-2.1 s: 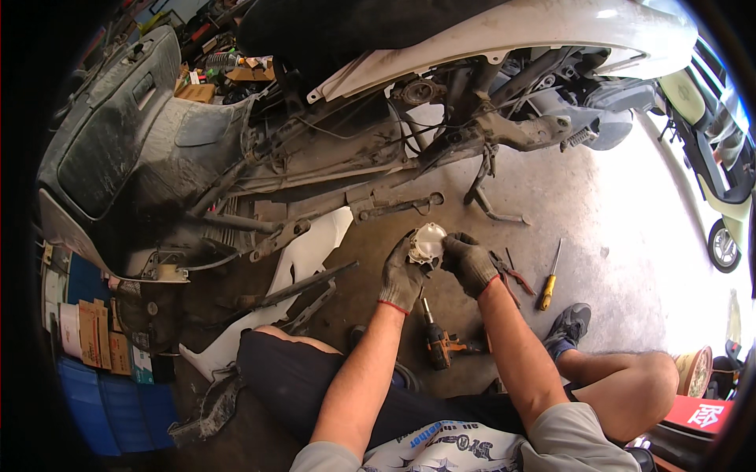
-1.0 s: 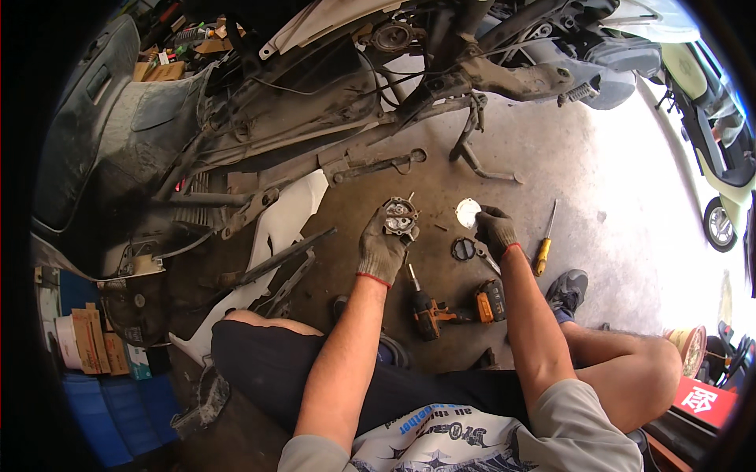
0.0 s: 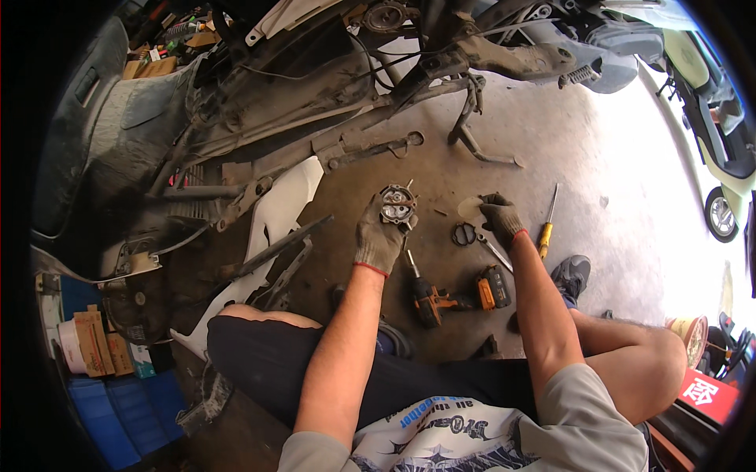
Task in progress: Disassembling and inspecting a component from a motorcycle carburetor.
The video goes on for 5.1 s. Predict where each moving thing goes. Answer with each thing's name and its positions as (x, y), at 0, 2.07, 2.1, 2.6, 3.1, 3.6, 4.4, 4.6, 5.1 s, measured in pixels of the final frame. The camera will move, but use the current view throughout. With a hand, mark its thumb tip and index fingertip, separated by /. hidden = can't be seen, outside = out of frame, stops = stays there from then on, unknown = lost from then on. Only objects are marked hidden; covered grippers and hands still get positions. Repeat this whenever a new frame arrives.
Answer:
translucent round diaphragm: (471, 210) (477, 233) stops
right hand: (481, 205)/(479, 202) (481, 220)/(479, 213) stops

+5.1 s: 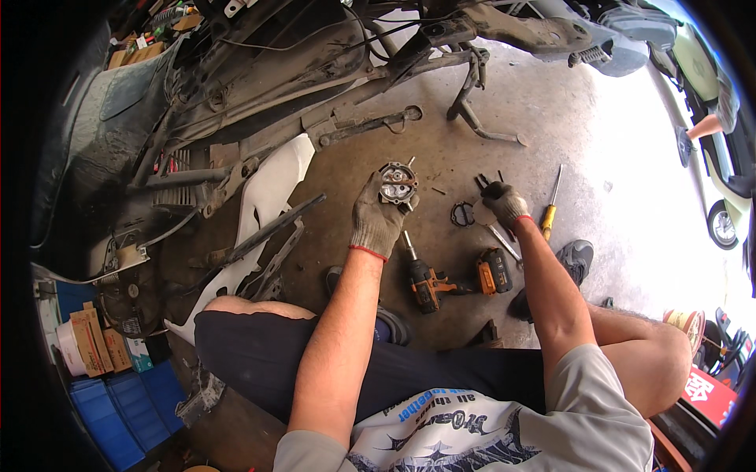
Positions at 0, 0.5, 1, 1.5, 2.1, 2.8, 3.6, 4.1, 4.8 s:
translucent round diaphragm: (483, 212) (480, 213) (466, 195) (452, 185) (470, 210) stops
right hand: (485, 200)/(485, 193) (484, 198)/(484, 192) (470, 181)/(467, 174) (456, 171)/(450, 163) (473, 197)/(473, 191) (473, 201)/(473, 195) stops

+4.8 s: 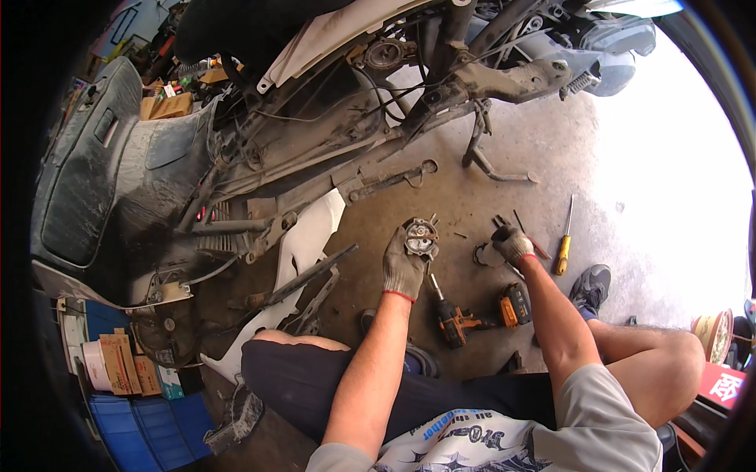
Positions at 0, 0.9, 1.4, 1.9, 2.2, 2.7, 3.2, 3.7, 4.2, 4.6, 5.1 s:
translucent round diaphragm: (491, 254) (492, 254) (492, 254) (494, 253) (488, 255) (488, 254) (496, 245) (484, 240) (486, 242) (494, 243) (506, 252)

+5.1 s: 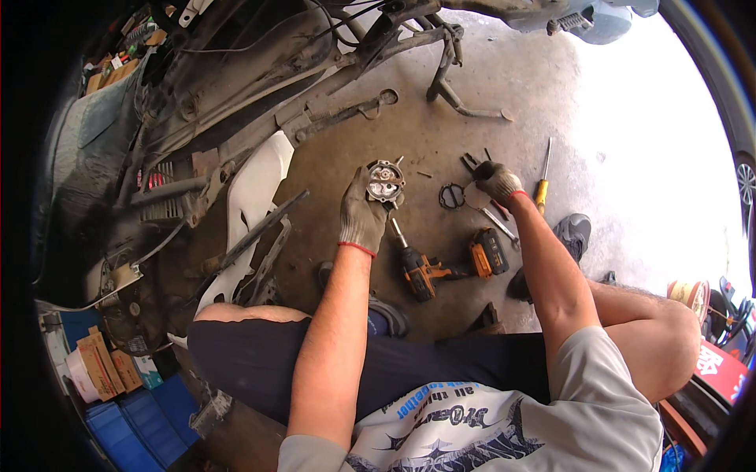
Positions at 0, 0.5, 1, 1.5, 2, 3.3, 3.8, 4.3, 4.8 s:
round metal pump housing: (384, 182) (383, 182) (382, 182) (384, 184) (413, 210) (413, 214) (389, 192) stops
translucent round diaphragm: (476, 195) (476, 198) (471, 198) (463, 197) (447, 191) (437, 189) (471, 202) (458, 197) (466, 197)
right hand: (478, 182)/(476, 174) (477, 186)/(475, 178) (473, 187)/(470, 179) (465, 185)/(461, 176) (448, 178)/(443, 169) (447, 183)/(442, 179) (481, 196)/(479, 191) (469, 192)/(469, 184) (476, 191)/(476, 183)

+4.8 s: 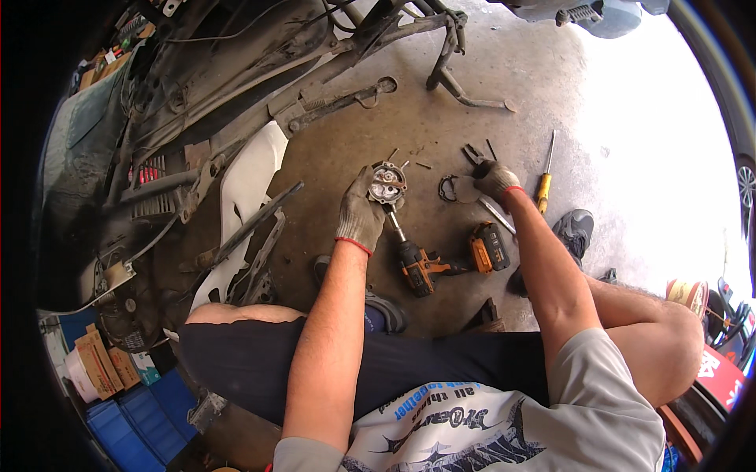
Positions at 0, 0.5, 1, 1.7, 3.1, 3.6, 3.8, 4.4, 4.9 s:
right hand: (477, 183)/(478, 174) (482, 185)/(483, 177) (482, 185)/(483, 178) (480, 185)/(479, 178) (467, 175)/(467, 169) (464, 178)/(466, 173) (462, 179)/(464, 173) (463, 176)/(467, 169) (473, 183)/(475, 185)

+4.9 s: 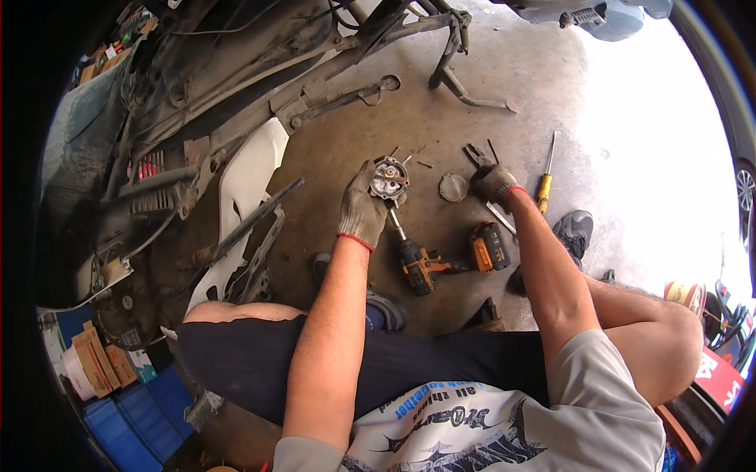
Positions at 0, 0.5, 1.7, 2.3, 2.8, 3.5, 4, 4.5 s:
round metal pump housing: (389, 178) (381, 181) stops
left hand: (366, 162)/(385, 160) (358, 166)/(378, 163) (345, 163)/(368, 159) stops
right hand: (473, 183)/(475, 185) (467, 183)/(467, 178) (412, 238)/(408, 233) stops

